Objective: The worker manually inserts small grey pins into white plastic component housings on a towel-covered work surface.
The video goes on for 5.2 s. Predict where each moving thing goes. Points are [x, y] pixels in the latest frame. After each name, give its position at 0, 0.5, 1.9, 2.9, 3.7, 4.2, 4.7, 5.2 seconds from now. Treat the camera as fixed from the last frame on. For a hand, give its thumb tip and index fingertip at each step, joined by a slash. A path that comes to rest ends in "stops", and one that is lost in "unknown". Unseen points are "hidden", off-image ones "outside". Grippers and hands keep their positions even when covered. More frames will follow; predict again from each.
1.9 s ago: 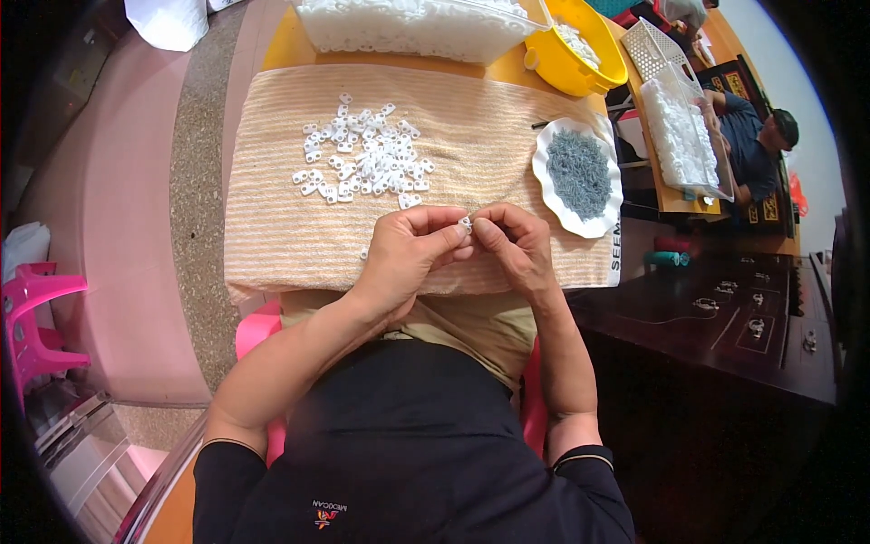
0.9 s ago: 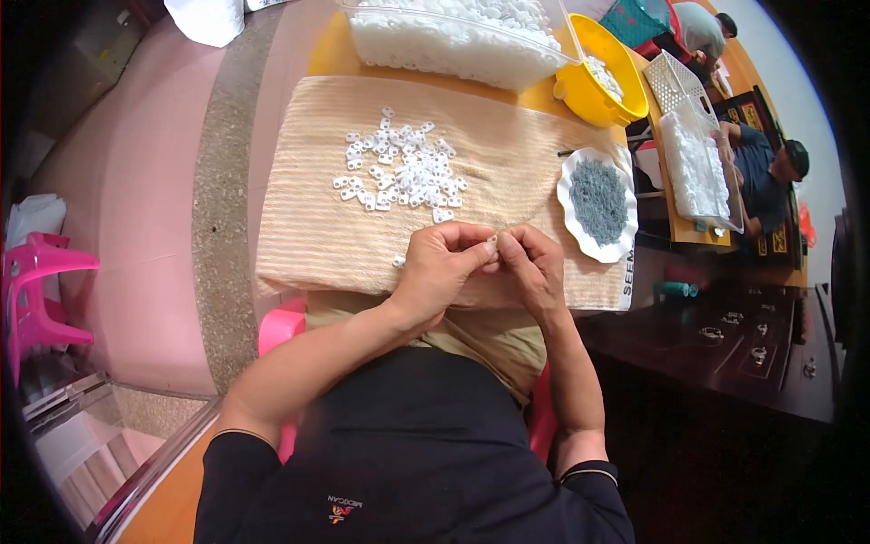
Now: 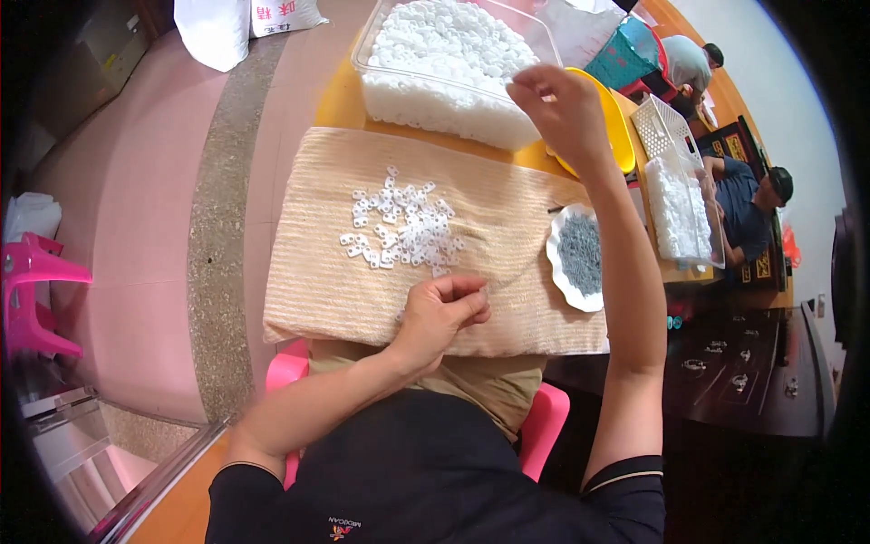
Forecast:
white oval plastic cover: hidden hidden hidden hidden [502, 273] [486, 285] [486, 289] [492, 284]
right hand: [516, 85]/[522, 79] [417, 82]/[407, 53] [478, 216]/[484, 209] [527, 258]/[525, 244] [504, 279]/[505, 269] [492, 295]/[486, 277] [488, 299]/[485, 283] [493, 293]/[487, 280]

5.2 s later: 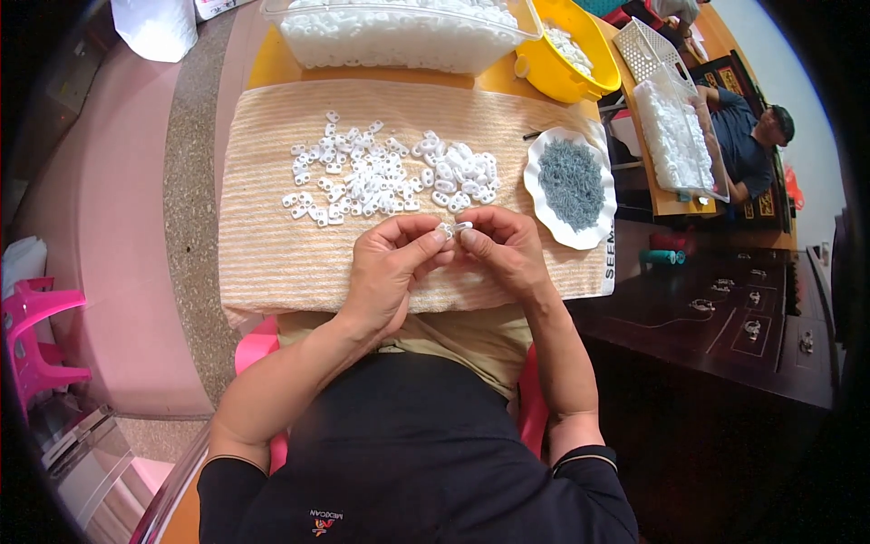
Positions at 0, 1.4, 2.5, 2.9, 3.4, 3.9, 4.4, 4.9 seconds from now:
small flat white plastic housing: [446, 230] [448, 231] [450, 238] [450, 239] [451, 238] [454, 239] [459, 241] [461, 242]
left hand: [436, 233]/[437, 222] [441, 237]/[442, 226] [444, 238]/[448, 231] [446, 240]/[450, 234] [447, 239]/[449, 232] [447, 242]/[451, 234] stops
right hand: [465, 236]/[457, 222] [465, 238]/[456, 216] [472, 240]/[462, 216] [464, 246]/[456, 222] [464, 244]/[455, 223] [466, 245]/[456, 225] [467, 250]/[456, 228] [467, 254]/[459, 230]

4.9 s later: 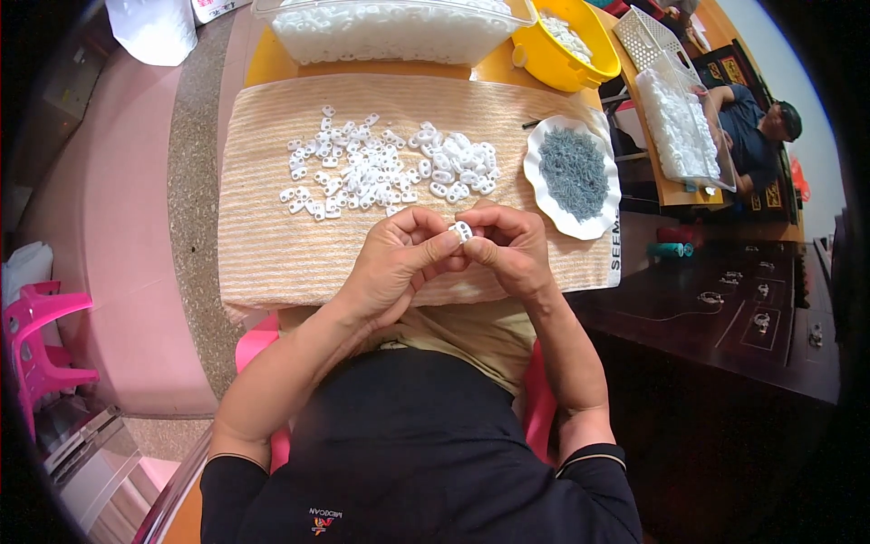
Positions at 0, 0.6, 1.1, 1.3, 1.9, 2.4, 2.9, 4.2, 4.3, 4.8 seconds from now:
small flat white plastic housing: [459, 233] [459, 238] [512, 196] [532, 187] hidden hidden hidden hidden hidden hidden
white oval plastic cover: [464, 231] [461, 237] [513, 194] [534, 185] hidden hidden hidden hidden hidden hidden
left hand: [451, 235]/[449, 230] [453, 241]/[451, 241] [457, 238]/[457, 240] [460, 244]/[459, 242] [459, 240]/[458, 241] [452, 236]/[453, 237] [488, 290]/[480, 288] [451, 232]/[458, 216] [452, 234]/[460, 219] [461, 244]/[459, 235]
right hand: [467, 245]/[458, 221] [464, 253]/[455, 230] [508, 204]/[505, 200] [532, 191]/[527, 186] [566, 114]/[564, 99] [469, 210]/[466, 196] [427, 210]/[427, 204] [467, 220]/[458, 229] [467, 220]/[458, 229] [544, 207]/[553, 194]

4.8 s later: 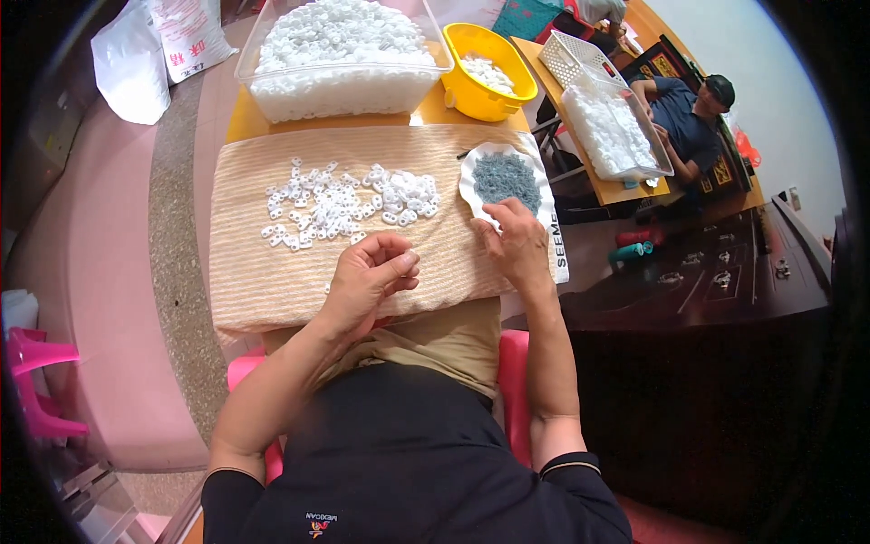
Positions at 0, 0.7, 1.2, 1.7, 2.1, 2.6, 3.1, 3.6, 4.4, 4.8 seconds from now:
left hand: [412, 256]/[410, 250] [415, 260]/[409, 258] [415, 262]/[409, 259] [417, 264]/[411, 261] [419, 267]/[412, 263] [418, 266]/[412, 263] [417, 267]/[411, 264] [419, 270]/[421, 262] [415, 264]/[421, 267] [416, 263]/[421, 270]
right hand: [483, 221]/[490, 209] [473, 217]/[486, 204] [469, 206]/[479, 195] [470, 210]/[479, 202] [471, 213]/[480, 207] [473, 213]/[479, 209] [476, 210]/[479, 210] [492, 203]/[493, 203] [430, 260]/[428, 260] [429, 265]/[427, 263]

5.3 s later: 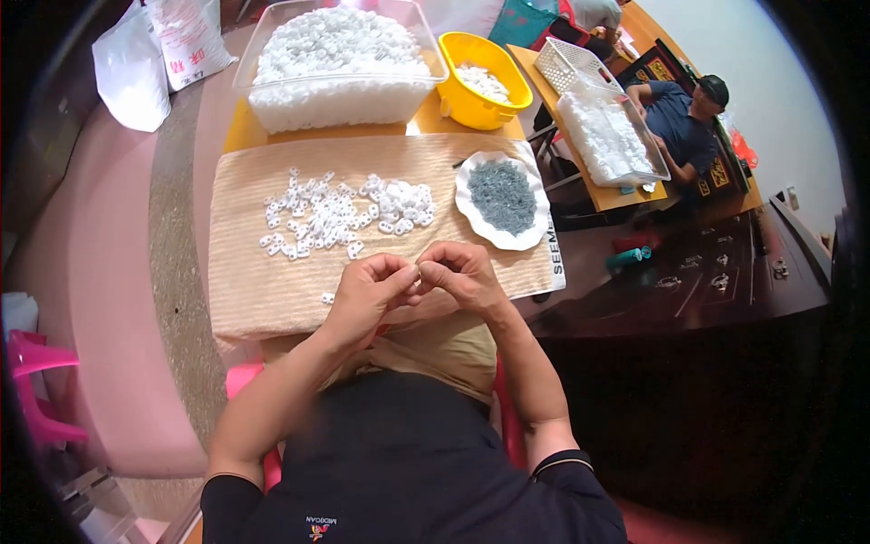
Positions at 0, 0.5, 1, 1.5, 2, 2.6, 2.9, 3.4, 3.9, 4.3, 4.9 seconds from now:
left hand: [412, 267]/[415, 273] [407, 265]/[413, 262] [405, 264]/[406, 260] [400, 263]/[402, 258] [401, 265]/[402, 260] [402, 269]/[405, 263] [406, 272]/[407, 267] [404, 266]/[405, 261] [400, 264]/[403, 259] [404, 268]/[407, 262] [407, 270]/[408, 265]

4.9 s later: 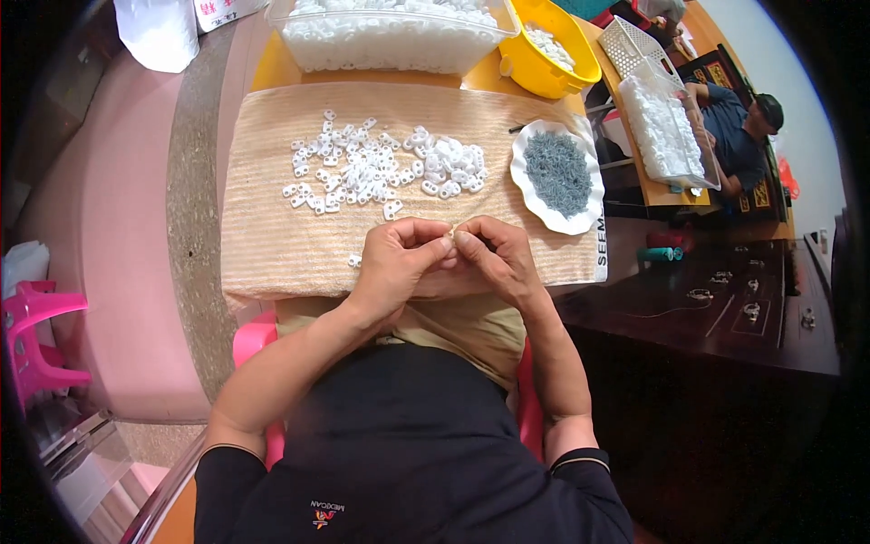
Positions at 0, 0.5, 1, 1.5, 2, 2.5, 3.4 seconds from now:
small flat white plastic housing: [450, 237] [429, 206] [417, 195] [416, 193] [413, 191] [419, 197] [426, 205]
left hand: [449, 240]/[451, 233] [420, 212]/[423, 200] [408, 199]/[410, 188] [407, 198]/[408, 187] [405, 198]/[403, 186] [412, 202]/[411, 191] [417, 212]/[419, 201]
right hand: [459, 238]/[455, 241] [453, 204]/[448, 194] [433, 198]/[435, 188] [434, 197]/[434, 189] [434, 211]/[430, 205] [441, 217]/[432, 210] [443, 225]/[433, 207]

